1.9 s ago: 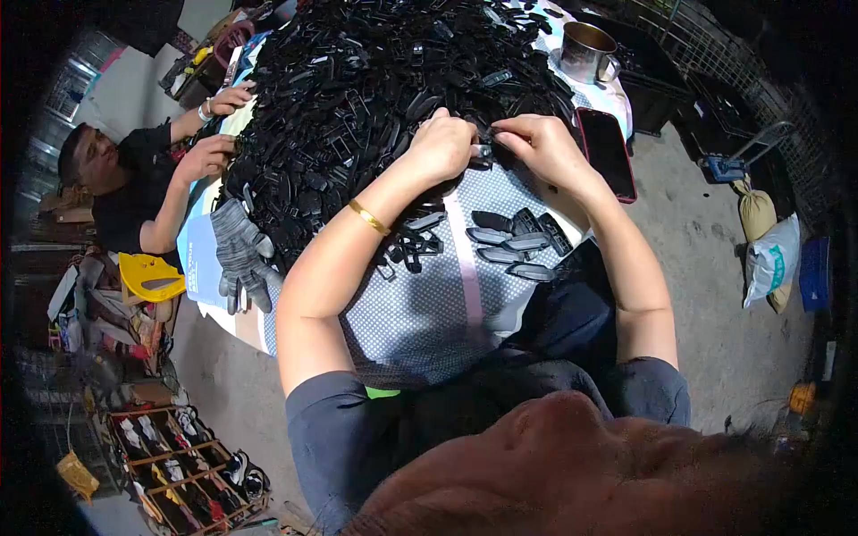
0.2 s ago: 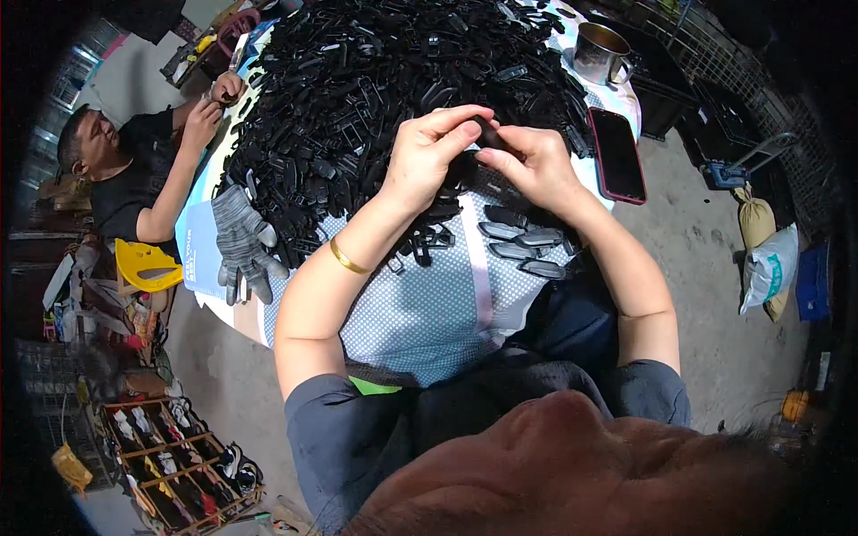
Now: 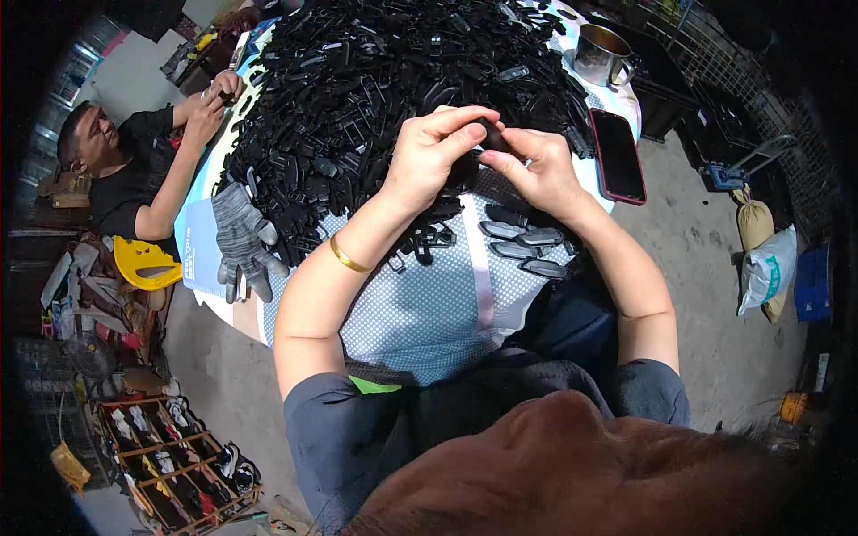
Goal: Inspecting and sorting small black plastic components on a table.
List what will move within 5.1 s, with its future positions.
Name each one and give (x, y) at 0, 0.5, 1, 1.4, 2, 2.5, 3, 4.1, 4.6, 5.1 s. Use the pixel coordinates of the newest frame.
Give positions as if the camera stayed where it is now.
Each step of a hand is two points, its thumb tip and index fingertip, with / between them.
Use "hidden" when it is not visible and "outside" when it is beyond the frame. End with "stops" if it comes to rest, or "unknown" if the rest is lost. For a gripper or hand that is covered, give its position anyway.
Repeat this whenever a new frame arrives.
black plastic buckle: (488, 133) (491, 133) (506, 198) (498, 186) (506, 285) stops
black plastic buckle: hidden hidden hidden hidden hidden (472, 147) (473, 134) (484, 144) (514, 218) (510, 248)
left hand: (479, 129)/(491, 113) (492, 146)/(504, 119) (533, 204)/(528, 186) (531, 187)/(524, 177) (502, 174)/(498, 163) (462, 132)/(466, 114) (468, 142)/(465, 119) (467, 146)/(481, 124) (519, 231)/(530, 189) (454, 158)/(450, 140)
right hand: (482, 159)/(492, 145) (491, 155)/(481, 130) (492, 239)/(460, 132) (561, 206)/(449, 109) (513, 143)/(516, 123) (496, 156)/(501, 136) (486, 144)/(483, 118) (472, 172)/(476, 157) (482, 184)/(476, 172) (506, 153)/(493, 136)

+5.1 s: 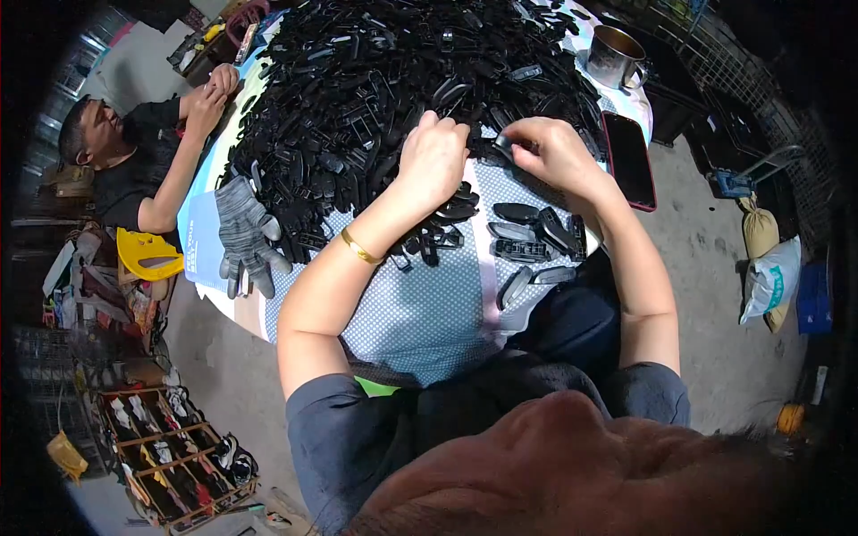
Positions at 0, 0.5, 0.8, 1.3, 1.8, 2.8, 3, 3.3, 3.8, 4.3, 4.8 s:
black plastic buckle: hidden (486, 127) (486, 129) (488, 131) (490, 136) (515, 196) (515, 196) (515, 196) (515, 196) hidden hidden
black plastic buckle: hidden hidden hidden hidden hidden (494, 138) (490, 138) (493, 137) (487, 127) (492, 134) (518, 193)
left hand: (463, 156)/(460, 137) (480, 135)/(489, 119) (479, 129)/(474, 103) (478, 137)/(484, 115) (477, 130)/(488, 111) (490, 148)/(485, 122) (482, 150)/(484, 123) (479, 137)/(480, 120) (476, 134)/(479, 111) (481, 136)/(494, 119) (515, 192)/(512, 174)
right hand: (516, 152)/(504, 134) (508, 123)/(500, 109) (509, 131)/(497, 116) (502, 132)/(492, 127) (481, 160)/(484, 147) (526, 168)/(518, 154) (538, 148)/(520, 136) (511, 128)/(496, 109) (499, 146)/(497, 121) (488, 162)/(493, 146) (512, 171)/(504, 149)

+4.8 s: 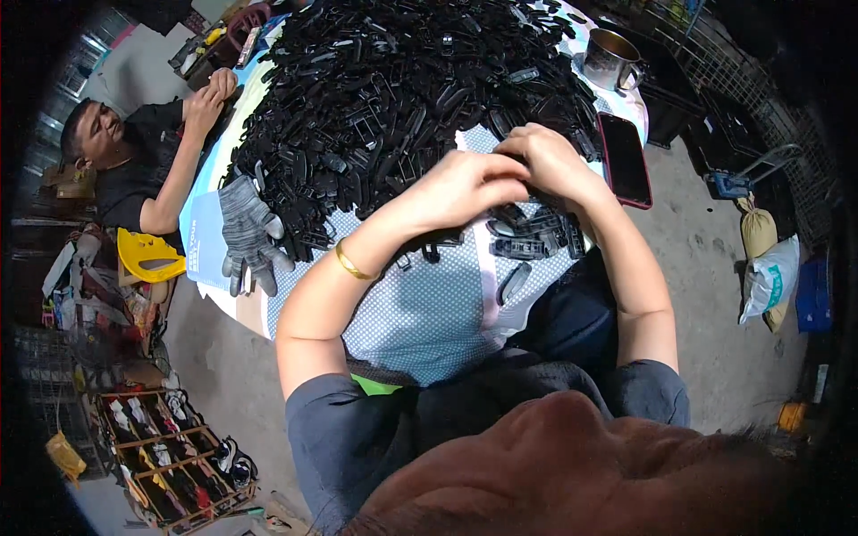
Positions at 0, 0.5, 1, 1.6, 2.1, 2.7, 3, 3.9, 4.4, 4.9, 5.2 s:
black plastic buckle: (516, 192) (504, 224) (504, 224) (504, 224) (504, 224) hidden hidden hidden hidden hidden hidden
black plastic buckle: hidden hidden hidden (478, 126) (488, 133) (516, 204) (506, 218) stops
black plastic buckle: hidden hidden hidden hidden hidden hidden (483, 127) (476, 125) (477, 125) (484, 133) (487, 154)
left hand: (513, 190)/(510, 172) (446, 161)/(445, 156) (463, 166)/(465, 155) (472, 136)/(466, 107) (474, 127)/(480, 108) (519, 223)/(528, 196) (481, 134)/(474, 130) (475, 130)/(480, 121) (475, 135)/(466, 104) (470, 130)/(481, 113) (491, 157)/(499, 137)
right hand: (510, 171)/(502, 149) (504, 195)/(502, 172) (466, 213)/(469, 196) (496, 128)/(479, 126) (483, 148)/(482, 123) (502, 158)/(499, 137) (490, 147)/(498, 124) (498, 136)/(486, 110) (493, 140)/(487, 113) (478, 162)/(480, 143) (480, 194)/(480, 166)

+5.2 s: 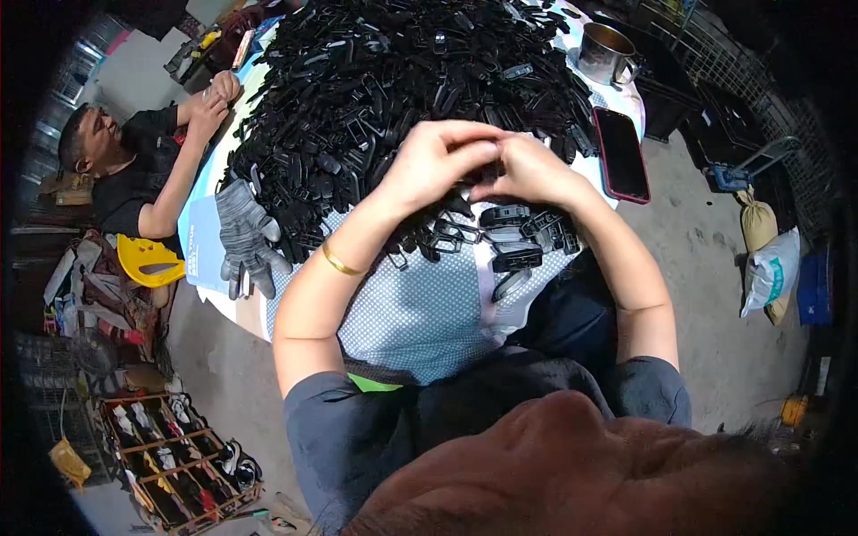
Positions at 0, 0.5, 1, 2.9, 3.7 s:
black plastic buckle: (483, 150) (503, 213) (503, 213) hidden hidden
black plastic buckle: hidden (484, 178) (479, 124) hidden hidden
bunch of black plastic buckles: hidden (535, 233) (535, 233) (549, 291) hidden
left hand: (485, 152)/(494, 133) (458, 157)/(448, 145) (467, 132)/(467, 110) (491, 227)/(494, 175) (507, 99)/(510, 83)
right hand: (476, 190)/(476, 162) (504, 177)/(499, 165) (495, 123)/(484, 122) (558, 310)/(535, 286) (518, 176)/(526, 156)

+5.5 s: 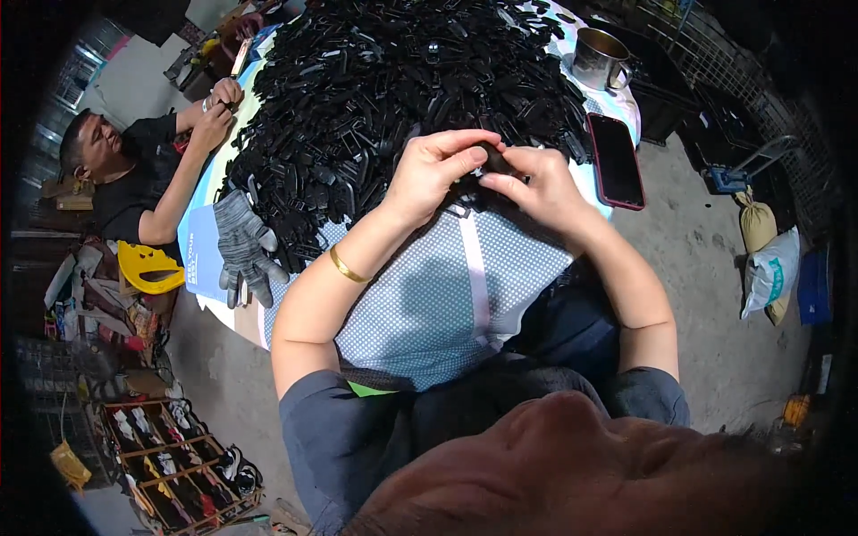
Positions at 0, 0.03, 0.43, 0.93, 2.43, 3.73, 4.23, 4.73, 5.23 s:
black plastic buckle: (493, 158) (492, 160) (556, 246) stops
black plastic buckle: hidden hidden hidden (514, 118) (501, 138) (528, 225) (536, 240) stops
black plastic buckle: hidden hidden hidden hidden hidden hidden (523, 142) (497, 139) (505, 132)
left hand: (478, 152)/(492, 136) (481, 154)/(495, 138) (514, 169)/(513, 152) (514, 133)/(505, 110) (492, 152)/(495, 128) (524, 232)/(528, 212) (477, 138)/(482, 128) (481, 133)/(491, 119) (492, 137)/(499, 115)
right hand: (489, 186)/(492, 166) (497, 188)/(496, 168) (516, 176)/(516, 163) (524, 179)/(520, 160) (514, 136)/(509, 124) (521, 185)/(516, 166) (525, 162)/(521, 138) (511, 155)/(508, 131) (517, 149)/(518, 124)

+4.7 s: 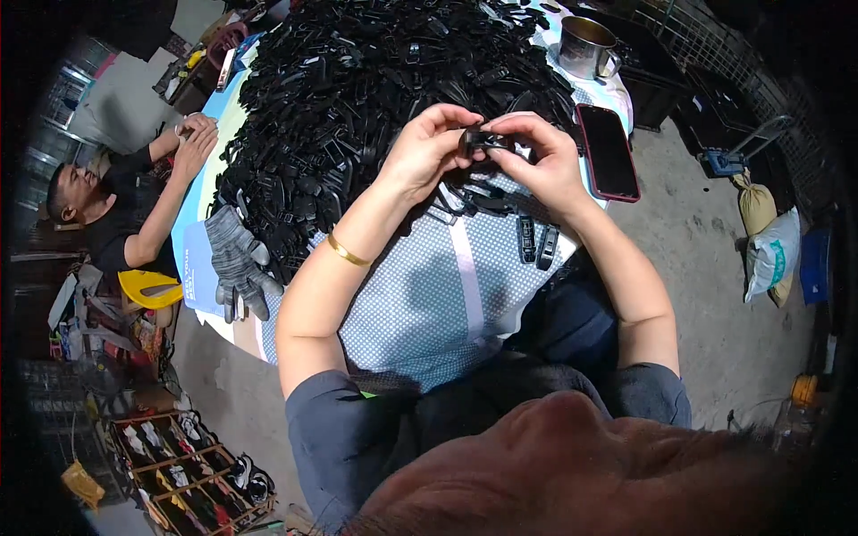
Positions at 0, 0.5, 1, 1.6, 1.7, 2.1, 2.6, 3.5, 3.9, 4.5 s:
black plastic buckle: (480, 139) (488, 131) (483, 133) (482, 138) (482, 149) (497, 246) stops
black plastic buckle: hidden hidden hidden hidden hidden hidden (519, 112) (485, 143) (483, 140) (474, 139)
left hand: (464, 134)/(473, 118) (475, 137)/(482, 114) (472, 127)/(481, 109) (481, 150)/(488, 120) (488, 161)/(493, 125) (519, 207)/(515, 191) (522, 115)/(512, 106) (473, 163)/(475, 137) (469, 156)/(471, 132) (463, 154)/(461, 126)
right hand: (495, 155)/(491, 130) (501, 148)/(501, 122) (486, 148)/(493, 130) (494, 166)/(489, 141) (496, 168)/(493, 147) (505, 181)/(497, 167) (507, 175)/(493, 150) (484, 154)/(476, 124) (499, 138)/(488, 111) (483, 157)/(481, 129)

